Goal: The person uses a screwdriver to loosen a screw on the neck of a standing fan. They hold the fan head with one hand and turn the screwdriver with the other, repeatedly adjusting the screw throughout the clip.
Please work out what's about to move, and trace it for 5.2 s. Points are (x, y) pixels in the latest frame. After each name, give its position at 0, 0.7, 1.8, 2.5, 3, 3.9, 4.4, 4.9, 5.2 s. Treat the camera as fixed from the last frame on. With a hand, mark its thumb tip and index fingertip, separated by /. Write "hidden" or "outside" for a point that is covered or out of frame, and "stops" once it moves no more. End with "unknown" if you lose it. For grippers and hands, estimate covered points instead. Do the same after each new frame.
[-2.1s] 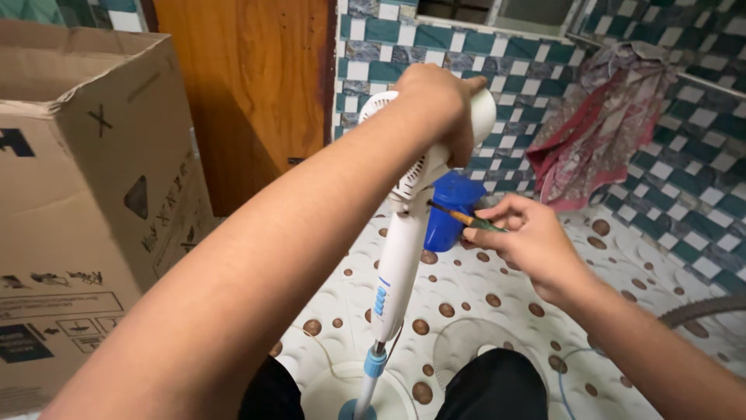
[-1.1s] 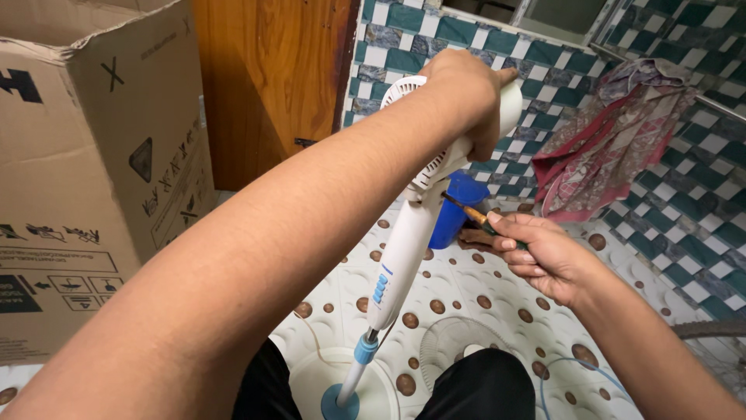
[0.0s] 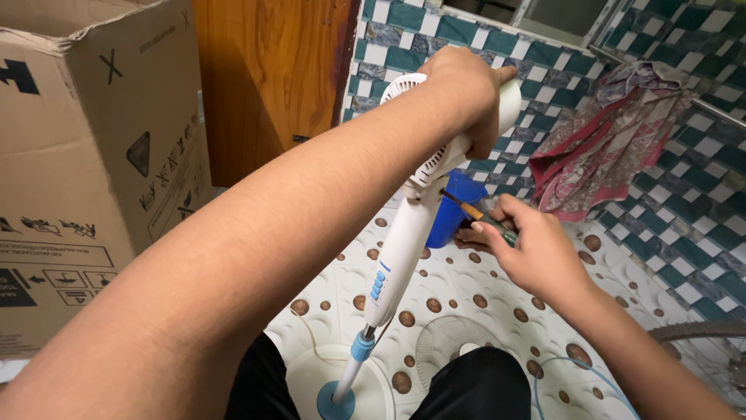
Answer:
right hand: (478, 227)/(499, 222) (501, 236)/(486, 219) (499, 216)/(495, 225) (491, 214)/(503, 227) (479, 224)/(491, 231) (484, 233)/(486, 217) (488, 225)/(501, 210) (506, 221)/(496, 241) (505, 222)/(507, 235)

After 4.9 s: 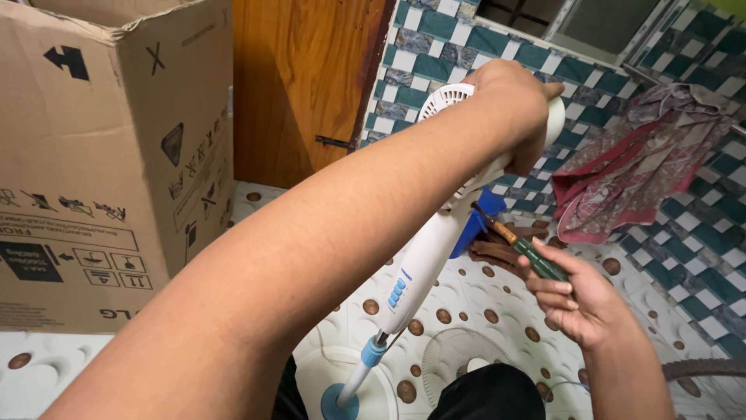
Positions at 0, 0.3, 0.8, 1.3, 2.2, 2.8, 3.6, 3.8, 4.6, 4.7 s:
screwdriver with green and orange handle: (519, 244) (514, 242) (511, 238) (502, 235) (525, 251) (504, 248) (501, 242) (509, 241) stops
left hand: (499, 164)/(553, 86) (499, 166)/(556, 83) (497, 167)/(552, 82) (495, 168)/(550, 84) (517, 181)/(571, 90) (524, 176)/(579, 86) (526, 174)/(583, 84) (523, 176)/(580, 88) (518, 176)/(569, 98) (516, 176)/(569, 99)
right hand: (539, 243)/(526, 262) (537, 243)/(538, 256) (521, 245)/(530, 258) (516, 266)/(516, 246) (589, 242)/(579, 251) (522, 248)/(507, 269) (495, 247)/(517, 262) (506, 250)/(523, 254) (515, 260)/(531, 244) (514, 260)/(531, 247)

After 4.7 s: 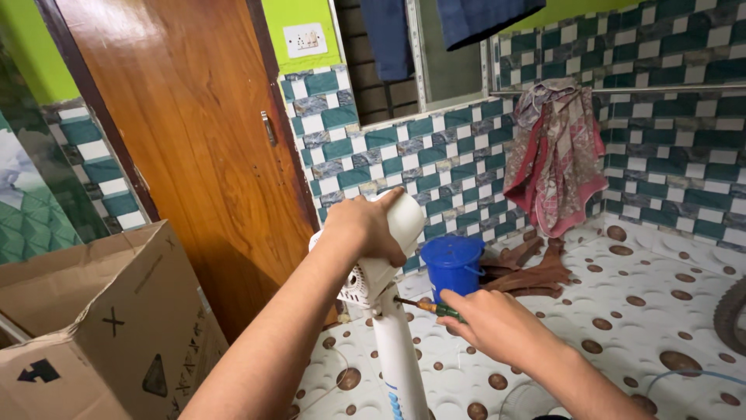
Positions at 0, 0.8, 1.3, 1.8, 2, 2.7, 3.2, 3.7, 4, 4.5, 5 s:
screwdriver with green and orange handle: (434, 308) (424, 308) (437, 318) (437, 309) (430, 309) (421, 308) (419, 308) (440, 307) (424, 303) (428, 304) (418, 310)
left hand: (394, 266)/(398, 188) (386, 270)/(390, 191) (387, 269)/(388, 190) (382, 269)/(383, 189) (380, 269)/(382, 189) stops
right hand: (443, 325)/(450, 304) (459, 320)/(435, 304) (438, 321)/(438, 326) (441, 299)/(446, 311) (437, 302)/(446, 312) (430, 317)/(446, 308) (448, 319)/(430, 305) (434, 297)/(441, 305) (434, 305)/(440, 307) (427, 315)/(443, 311) (428, 324)/(431, 308)

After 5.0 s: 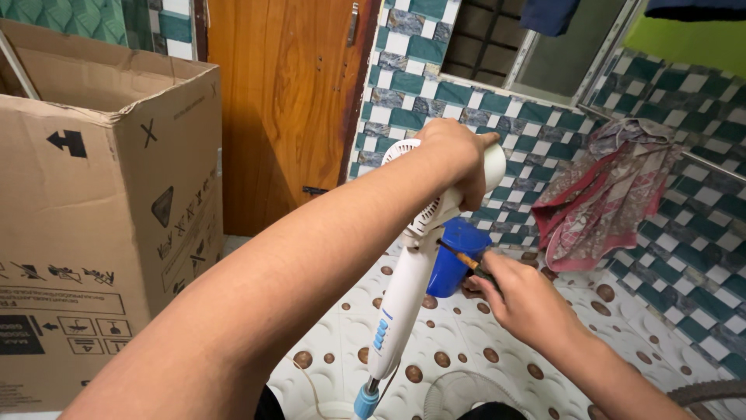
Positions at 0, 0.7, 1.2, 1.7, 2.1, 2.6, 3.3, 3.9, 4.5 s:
screwdriver with green and orange handle: (472, 265) (474, 258) (481, 279) (485, 280) (478, 273) (476, 269) (481, 264) (484, 261) (477, 258)
left hand: (456, 207)/(492, 136) (461, 208)/(494, 134) (469, 212)/(502, 138) (480, 213)/(517, 134) (483, 210)/(518, 134) (475, 211)/(512, 141) (471, 211)/(508, 139) (468, 207)/(502, 136) (462, 205)/(497, 131)
right hand: (476, 282)/(486, 269) (487, 283)/(482, 264) (484, 279)/(487, 286) (493, 277)/(487, 281) (487, 272)/(486, 279) (483, 274)/(487, 283) (477, 268)/(497, 278) (481, 276)/(496, 270) (498, 285)/(490, 273)

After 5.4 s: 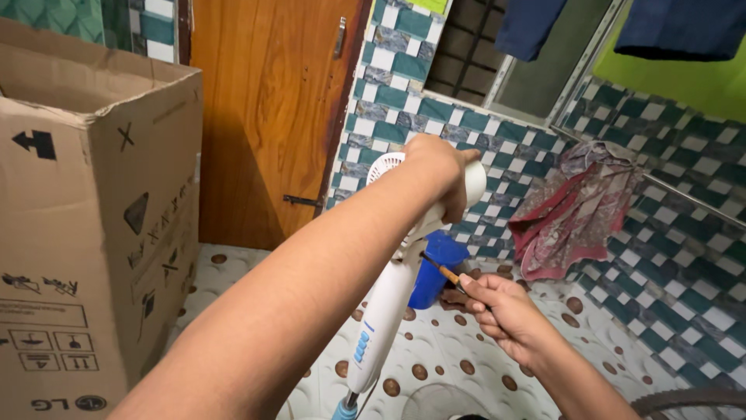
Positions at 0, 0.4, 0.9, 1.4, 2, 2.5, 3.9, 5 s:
screwdriver with green and orange handle: (455, 279) (458, 281) (457, 276) (460, 274) (475, 297) (478, 294) (476, 301) (483, 293)
left hand: (443, 222)/(475, 153) (441, 221)/(475, 152) (442, 220)/(475, 149) (446, 221)/(481, 150) (456, 226)/(493, 157) stops
right hand: (465, 277)/(478, 295) (456, 280)/(473, 290) (460, 290)/(474, 282) (474, 297)/(471, 289) (491, 292)/(488, 304) (491, 292)/(499, 307) (500, 295)/(494, 311) (503, 293)/(498, 301)

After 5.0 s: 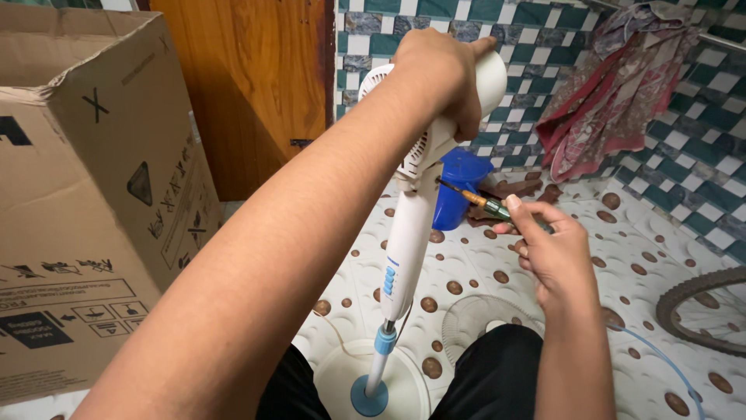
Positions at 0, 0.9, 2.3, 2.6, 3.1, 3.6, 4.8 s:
left hand: (449, 135)/(488, 39) (449, 136)/(489, 37) (454, 137)/(494, 35) (459, 136)/(498, 35) (459, 142)/(505, 44) (456, 148)/(508, 50) (460, 145)/(508, 50)
right hand: (511, 201)/(507, 212) (482, 222)/(499, 222) (481, 220)/(501, 225) (499, 217)/(508, 224) (514, 208)/(514, 220) (504, 218)/(499, 228) (505, 228)/(512, 216)

